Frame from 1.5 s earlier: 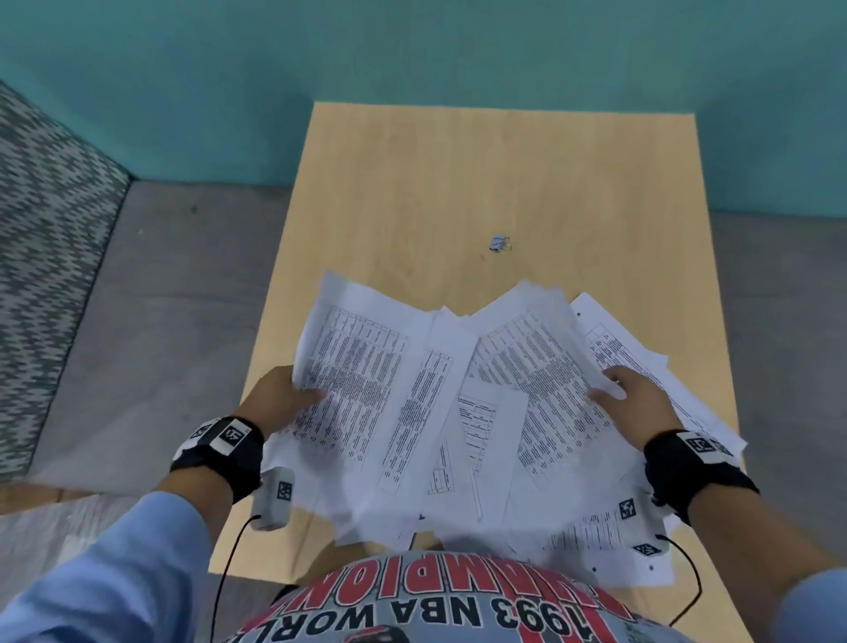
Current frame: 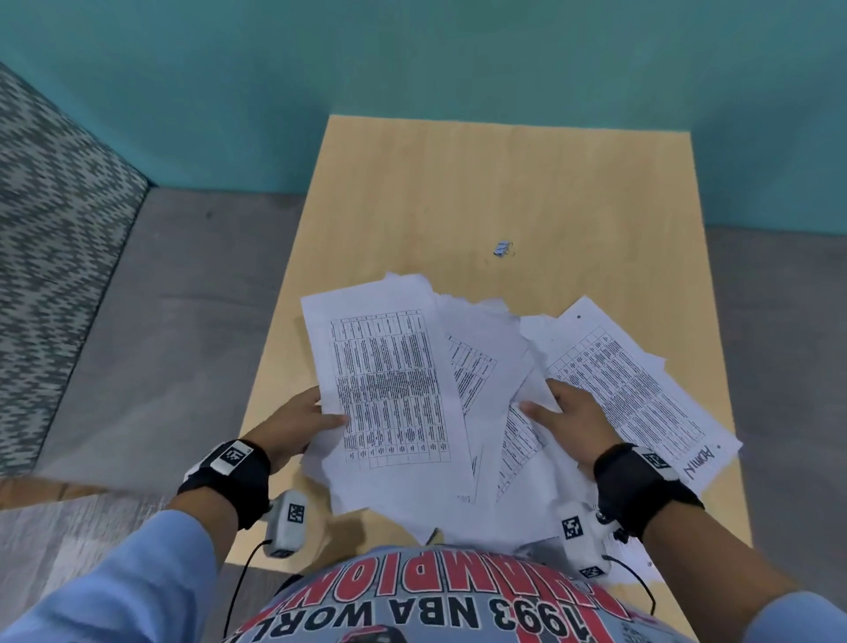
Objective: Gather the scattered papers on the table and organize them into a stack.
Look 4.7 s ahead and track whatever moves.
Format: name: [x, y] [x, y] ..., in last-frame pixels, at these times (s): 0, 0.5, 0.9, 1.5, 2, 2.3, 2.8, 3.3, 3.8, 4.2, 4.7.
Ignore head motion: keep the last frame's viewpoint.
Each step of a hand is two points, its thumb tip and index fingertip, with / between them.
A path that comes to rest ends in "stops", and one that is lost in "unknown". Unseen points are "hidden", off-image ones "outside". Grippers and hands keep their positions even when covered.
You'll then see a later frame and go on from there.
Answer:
stack of printed white papers: [430, 404] [434, 396] [420, 363] [458, 337] [496, 357] [473, 366] [481, 384] [475, 388] [485, 351] stops
left hand: [353, 418]/[354, 395] [361, 430]/[352, 417] [343, 408]/[347, 387] [413, 408]/[407, 349] [431, 389]/[430, 353] [415, 379]/[411, 350] [437, 378]/[436, 354] [455, 373]/[458, 357] [376, 332]/[387, 319] [400, 378]/[399, 356] [403, 384]/[406, 367]
right hand: [523, 403]/[523, 401] [539, 389]/[536, 373] [536, 413]/[526, 385] [523, 390]/[524, 366] [535, 394]/[542, 379] [523, 381]/[529, 373] [520, 380]/[529, 375] [515, 382]/[524, 403] [621, 365]/[643, 316] [556, 388]/[565, 377] [563, 386]/[574, 384]

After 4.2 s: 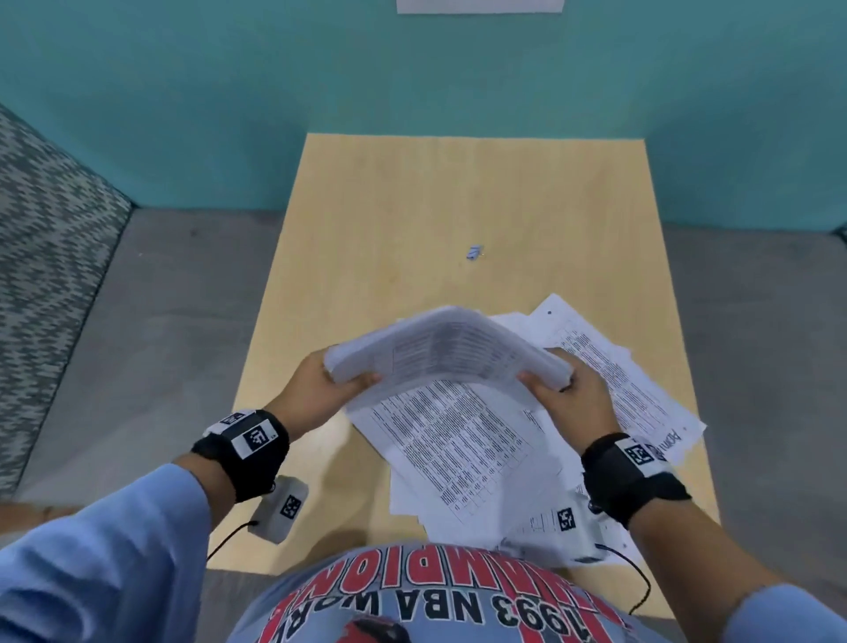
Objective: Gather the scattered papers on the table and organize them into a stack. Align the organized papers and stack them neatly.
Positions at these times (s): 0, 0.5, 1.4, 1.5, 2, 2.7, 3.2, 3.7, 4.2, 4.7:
stack of printed white papers: [447, 351] [452, 349] [471, 354] [467, 377] [447, 391] [298, 322] [300, 319] [294, 314] [295, 313] [308, 317]
left hand: [376, 373]/[375, 353] [379, 379]/[382, 362] [391, 406]/[400, 340] [408, 413]/[412, 373] [410, 413]/[407, 386] [285, 357]/[278, 337] [290, 352]/[282, 336] [283, 347]/[276, 334] [280, 350]/[272, 335] [297, 350]/[289, 336]
right hand: [522, 375]/[528, 363] [528, 373]/[536, 369] [504, 363]/[508, 351] [486, 386]/[495, 377] [479, 414]/[505, 438] [472, 422]/[499, 394] [488, 437]/[504, 407] [495, 438]/[504, 429] [504, 428]/[512, 402] [614, 419]/[628, 401]

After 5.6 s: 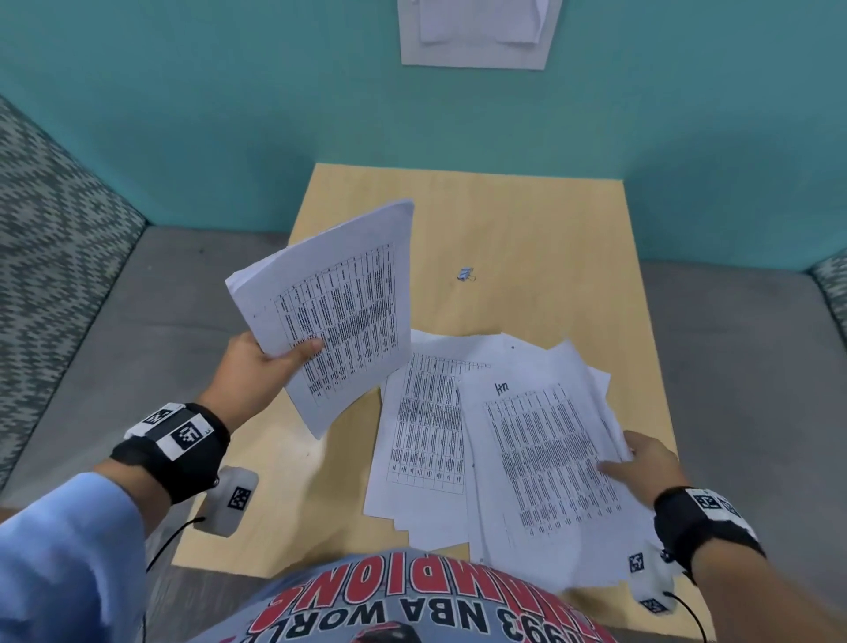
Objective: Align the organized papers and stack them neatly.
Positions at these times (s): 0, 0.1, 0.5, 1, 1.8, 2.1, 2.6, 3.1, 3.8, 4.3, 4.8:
stack of printed white papers: [335, 314] [333, 315] [366, 359] [460, 374] [475, 387] [462, 384] [465, 406] [465, 381] [469, 365] [448, 373] [483, 366]
left hand: [322, 340]/[319, 325] [320, 344]/[319, 328] [352, 357]/[355, 326] [400, 370]/[411, 334] [407, 389]/[411, 374] [391, 347]/[383, 334] [388, 372]/[401, 364] [381, 403]/[391, 386] [382, 368]/[378, 353] [407, 358]/[419, 352] [406, 371]/[407, 313]
right hand: [599, 465]/[608, 455] [602, 462]/[603, 446] [594, 408]/[588, 382] [531, 398]/[533, 360] [515, 407]/[525, 386] [528, 389]/[528, 383] [557, 385]/[593, 338] [543, 414]/[549, 403] [553, 391]/[566, 378] [486, 390]/[477, 346] [521, 357]/[518, 354]

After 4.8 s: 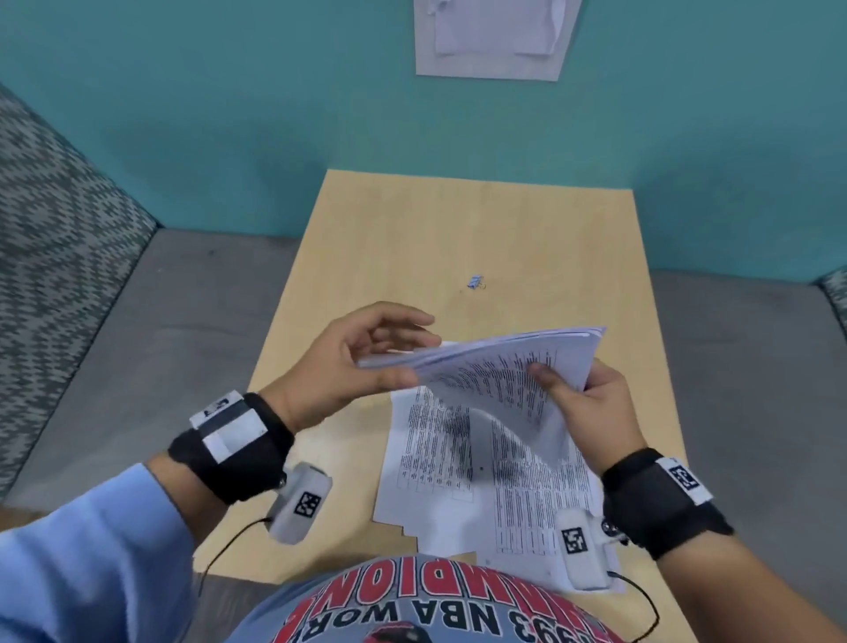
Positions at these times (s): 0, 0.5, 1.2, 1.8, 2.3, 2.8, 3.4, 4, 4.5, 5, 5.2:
stack of printed white papers: [500, 378] [502, 373] [479, 389] [342, 315] [329, 352] [313, 353] [340, 356] [286, 346] [268, 353] [276, 361] [288, 365]
left hand: [427, 384]/[426, 325] [439, 364]/[437, 341] [436, 395]/[431, 371] [317, 337]/[309, 321] [301, 368]/[296, 354] [286, 369]/[283, 354] [312, 371]/[309, 357] [257, 358]/[255, 347] [240, 367]/[235, 355] [244, 366]/[237, 368] [264, 366]/[261, 360]
right hand: [536, 369]/[534, 366] [540, 382]/[542, 367] [497, 412]/[503, 405] [533, 460]/[552, 460] [446, 450]/[502, 426] [467, 444]/[483, 435] [532, 456]/[587, 443] [482, 437]/[500, 431] [455, 455]/[510, 416] [491, 443]/[504, 432] [528, 435]/[534, 415]

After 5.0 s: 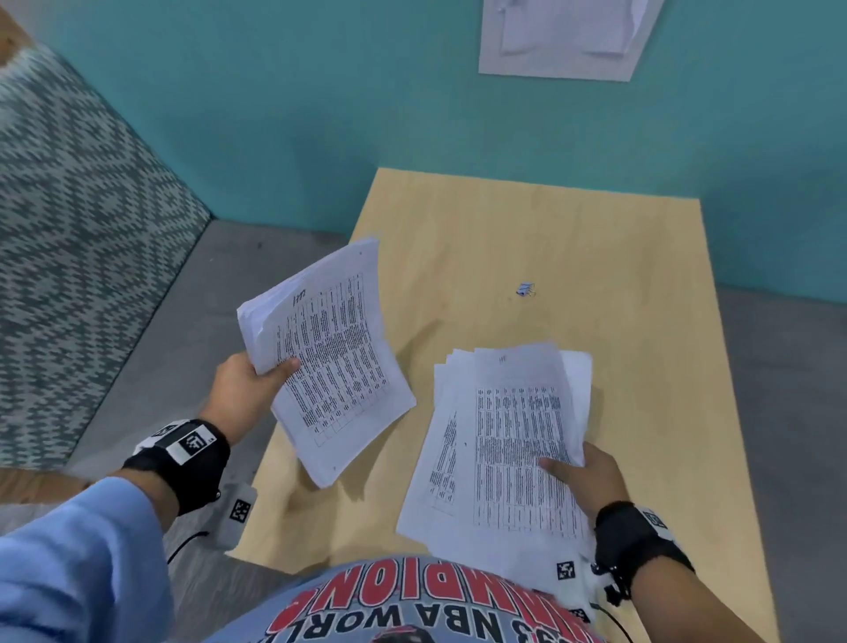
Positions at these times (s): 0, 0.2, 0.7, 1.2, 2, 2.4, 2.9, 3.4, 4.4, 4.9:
stack of printed white papers: [328, 358] [339, 363] [522, 406] [548, 395] [556, 369] [555, 391] [538, 386] [539, 372] [538, 379] [518, 378]
left hand: [297, 360]/[291, 362] [316, 362]/[314, 356] [456, 384]/[466, 368] [475, 390]/[472, 367] [466, 352]/[462, 329] [485, 341]/[487, 315] [460, 349]/[441, 356] [436, 381]/[445, 369] [462, 365]/[483, 332] [461, 367]/[463, 356]
right hand: [539, 458]/[552, 448] [585, 455]/[591, 434] [591, 404]/[585, 376] [597, 415]/[613, 384] [611, 387]/[624, 364] [601, 396]/[607, 399] [643, 407]/[657, 393] [627, 411]/[628, 399] [620, 408]/[617, 400] [576, 404]/[580, 377]

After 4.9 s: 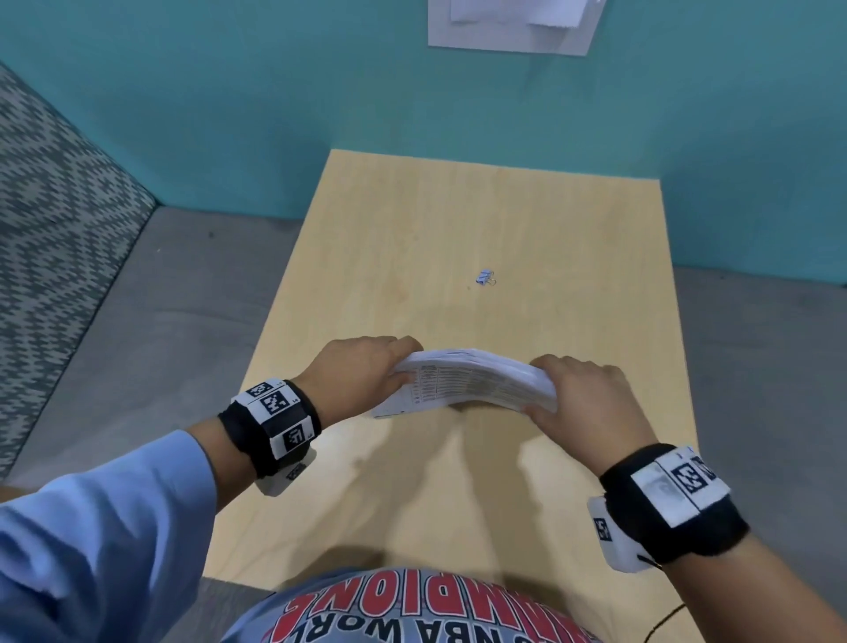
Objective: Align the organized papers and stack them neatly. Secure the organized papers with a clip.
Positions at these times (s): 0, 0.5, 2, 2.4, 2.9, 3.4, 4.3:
stack of printed white papers: [467, 378] [470, 377] [479, 366] [382, 337] [336, 339] [375, 350] [443, 465]
small blue binder clip: [484, 277] [484, 277] [484, 277] [480, 276] [475, 274] [517, 317] [610, 430]
left hand: [409, 368]/[412, 356] [396, 340]/[392, 327] [446, 344]/[439, 344] [346, 300]/[343, 287] [289, 311]/[292, 287] [344, 315]/[339, 307] [446, 397]/[384, 402]
right hand: [525, 403]/[530, 375] [509, 375]/[526, 396] [509, 369]/[514, 368] [521, 312]/[517, 316] [487, 271]/[491, 282] [535, 326]/[537, 333] [611, 417]/[612, 366]

